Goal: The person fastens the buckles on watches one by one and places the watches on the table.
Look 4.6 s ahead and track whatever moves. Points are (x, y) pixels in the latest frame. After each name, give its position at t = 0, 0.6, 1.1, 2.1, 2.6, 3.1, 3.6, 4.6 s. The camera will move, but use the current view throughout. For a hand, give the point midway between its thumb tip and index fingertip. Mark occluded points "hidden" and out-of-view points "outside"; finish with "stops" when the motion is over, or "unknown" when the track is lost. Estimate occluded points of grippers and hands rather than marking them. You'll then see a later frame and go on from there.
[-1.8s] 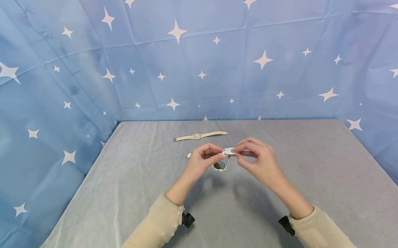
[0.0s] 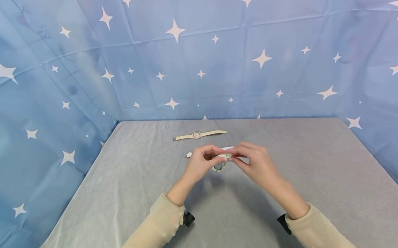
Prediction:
left hand: (231, 157) (229, 153) (227, 156) (221, 157) (217, 157) (220, 158) (227, 158) (228, 154)

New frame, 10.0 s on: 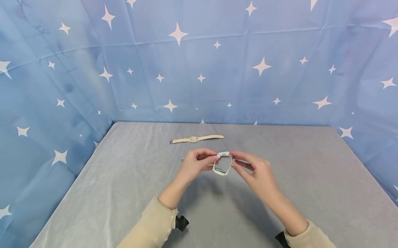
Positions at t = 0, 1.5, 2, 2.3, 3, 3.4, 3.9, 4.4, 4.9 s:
pale green wristwatch: (222, 164) (232, 146) (234, 138) (236, 135) (236, 139) (235, 142) stops
white wristwatch: (226, 153) (226, 153) (226, 153) (226, 153) (226, 153) (226, 153) (226, 153) (226, 153) (209, 158)
left hand: (223, 157) (231, 148) (234, 137) (236, 135) (236, 142) (237, 144) (229, 142) (211, 145) (203, 155)
right hand: (236, 160) (244, 148) (246, 139) (247, 136) (247, 138) (247, 140) (248, 143) (236, 148) (233, 156)

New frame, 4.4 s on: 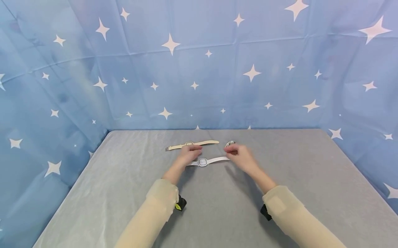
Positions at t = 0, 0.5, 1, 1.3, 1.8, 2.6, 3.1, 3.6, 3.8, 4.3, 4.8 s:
white wristwatch: (203, 163) (205, 162) (204, 163) (204, 163) (207, 160) (212, 161) (217, 166) (219, 171) stops
left hand: (206, 149) (198, 160) (196, 165) (197, 163) (198, 160) (205, 157) (209, 155) (217, 157) (218, 158) stops
right hand: (231, 152) (228, 160) (227, 161) (228, 161) (233, 159) (233, 156) (231, 152) (224, 163) (224, 164) (222, 164) (223, 160)

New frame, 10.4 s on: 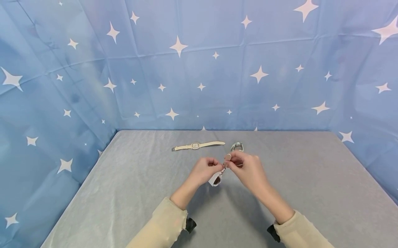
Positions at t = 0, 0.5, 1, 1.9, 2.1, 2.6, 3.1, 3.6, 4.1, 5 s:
white wristwatch: (218, 174) (215, 177) (217, 176) (217, 178) (219, 177) (223, 181) (223, 177) (222, 169) stops
right hand: (231, 162) (228, 167) (230, 167) (234, 165) (229, 166) (231, 174) (231, 173) (229, 165) (230, 163) (228, 158)

